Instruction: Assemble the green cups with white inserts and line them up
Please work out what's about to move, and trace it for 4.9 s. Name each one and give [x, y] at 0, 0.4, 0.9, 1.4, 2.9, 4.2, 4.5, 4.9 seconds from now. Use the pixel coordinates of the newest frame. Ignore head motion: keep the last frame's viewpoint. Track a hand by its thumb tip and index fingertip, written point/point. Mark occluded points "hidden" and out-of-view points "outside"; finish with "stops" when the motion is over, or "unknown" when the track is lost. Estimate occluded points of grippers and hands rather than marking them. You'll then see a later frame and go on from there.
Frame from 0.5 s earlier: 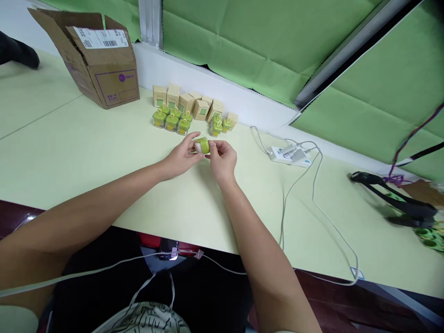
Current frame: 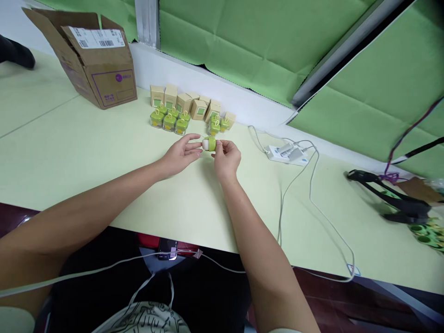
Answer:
green cup lid with white insert: [210, 144] [211, 144] [215, 144] [213, 144] [202, 148] [193, 151] stops
clear plastic cup base: hidden hidden [199, 141] [193, 153] [194, 150] [187, 153] stops
left hand: [204, 155]/[201, 138] [204, 156]/[203, 141] [195, 158]/[201, 145] [196, 158]/[199, 148] [202, 160]/[202, 143] [198, 158]/[197, 151] stops
right hand: [218, 140]/[215, 144] [218, 139]/[216, 144] [222, 138]/[221, 143] [220, 137]/[219, 143] [205, 141]/[206, 146] [195, 150]/[196, 152] stops

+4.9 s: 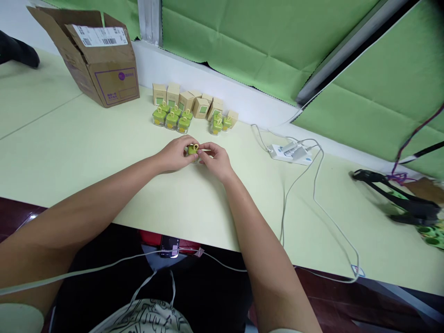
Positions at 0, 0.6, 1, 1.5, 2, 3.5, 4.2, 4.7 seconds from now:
green cup lid with white insert: [192, 149] [194, 150] [194, 150] [184, 135] [179, 130] [175, 127] stops
clear plastic cup base: [187, 153] [192, 155] [193, 156] [182, 141] [178, 136] [173, 134] stops
green cup lid: [217, 125] [217, 125] [217, 125] [217, 125] [217, 125] [201, 144] [210, 143] [207, 140]
clear plastic cup base: [216, 131] [216, 131] [216, 131] [216, 131] [216, 131] [197, 150] [195, 151] hidden
small yellow ring handle: [219, 120] [219, 120] [219, 120] [219, 120] [219, 120] [205, 139] [216, 137] hidden
left hand: [197, 156]/[199, 150] [198, 156]/[199, 148] [196, 156]/[200, 138] [208, 196]/[194, 196] [205, 191]/[193, 192] [198, 155]/[195, 136] [200, 156]/[196, 146] [206, 147]/[204, 134]
right hand: [197, 151]/[197, 150] [199, 157]/[199, 149] [196, 158]/[196, 150] [186, 144]/[187, 136] [179, 137]/[182, 129] [205, 140]/[204, 139] [217, 136]/[217, 141] [209, 140]/[214, 142]

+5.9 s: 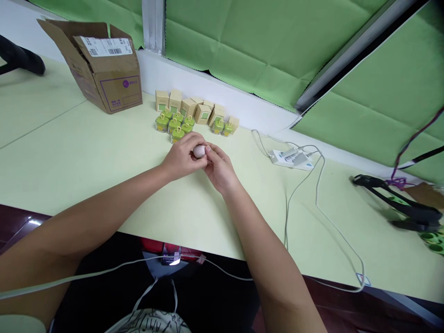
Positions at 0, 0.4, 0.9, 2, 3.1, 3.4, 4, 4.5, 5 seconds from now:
green cup lid: hidden [216, 147] [217, 158] [217, 156] [209, 150] [207, 150] [201, 152] stops
white roller insert: [199, 151] [203, 147] [199, 147] [196, 164] [195, 165] [194, 166] hidden hidden hidden
left hand: [203, 155]/[206, 149] [205, 153]/[202, 141] [200, 149]/[200, 141] [192, 168]/[201, 166] [204, 158]/[208, 148] [205, 154]/[206, 146] [200, 155]/[203, 147] stops
right hand: [205, 145]/[204, 144] [218, 141]/[219, 140] [209, 158]/[218, 147] [218, 158]/[217, 155] [209, 148]/[208, 148] [207, 147]/[205, 146] [201, 150]/[198, 148] stops

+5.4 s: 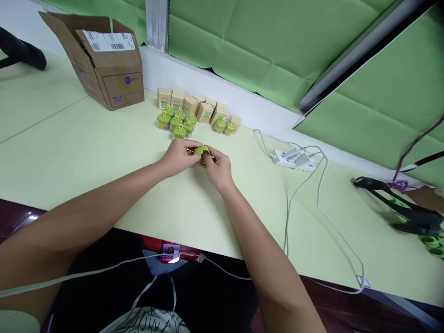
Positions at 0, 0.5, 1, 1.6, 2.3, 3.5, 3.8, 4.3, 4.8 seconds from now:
left hand: [199, 156]/[204, 154] [201, 152]/[207, 147] [201, 158]/[208, 153] [201, 158]/[208, 154] [201, 159]/[210, 154] [202, 160]/[212, 148] stops
right hand: [202, 151]/[196, 148] [205, 148]/[211, 140] [170, 243]/[161, 246] [172, 239]/[163, 246] [165, 310]/[165, 303] [209, 155]/[204, 152] [211, 154]/[205, 150] [207, 154]/[207, 156] [206, 153]/[208, 155]

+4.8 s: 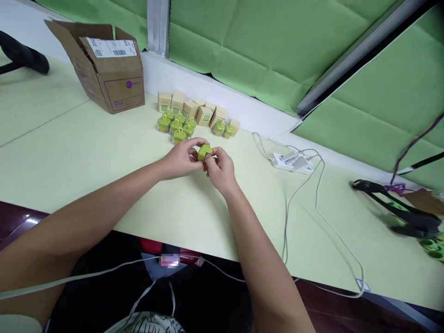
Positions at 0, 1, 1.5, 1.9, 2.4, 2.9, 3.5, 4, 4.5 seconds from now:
green cup lid: [205, 153] [194, 148] [188, 142] [189, 153] [178, 161] stops
left hand: [202, 164]/[209, 148] [197, 156]/[201, 136] [190, 149]/[195, 135] [188, 158]/[193, 150] [178, 141]/[186, 144] [170, 129]/[169, 138] [184, 135]/[169, 140] [180, 144]/[166, 149] [183, 155]/[181, 121]
right hand: [206, 156]/[207, 157] [213, 164]/[214, 164] [220, 163]/[219, 155] [222, 159]/[219, 156] [227, 160]/[219, 155] [231, 159]/[232, 159] [219, 158]/[220, 163] [210, 166]/[213, 167] [214, 162]/[214, 163]

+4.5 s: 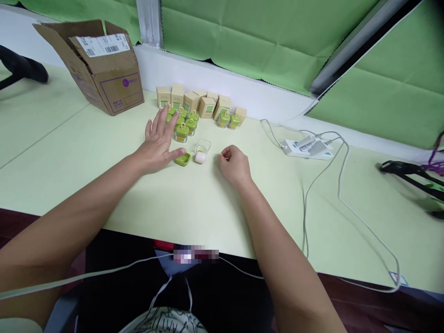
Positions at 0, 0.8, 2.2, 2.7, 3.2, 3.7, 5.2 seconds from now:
green cup lid: [182, 159] [185, 159] [187, 165] [189, 164] [193, 162] [195, 166] [189, 153]
small yellow ring handle: hidden [214, 146] hidden hidden hidden [194, 165] [189, 154]
left hand: [188, 152]/[182, 116] [187, 167]/[190, 154] [190, 171]/[198, 167] [190, 171]/[199, 165] [194, 168]/[203, 159] [200, 172]/[207, 162] [194, 164]/[194, 147]
right hand: [221, 157]/[221, 157] [217, 147]/[214, 145] [196, 167]/[188, 170] [196, 166]/[188, 167] [195, 162]/[201, 156] [196, 165]/[196, 163] [199, 165]/[201, 154]

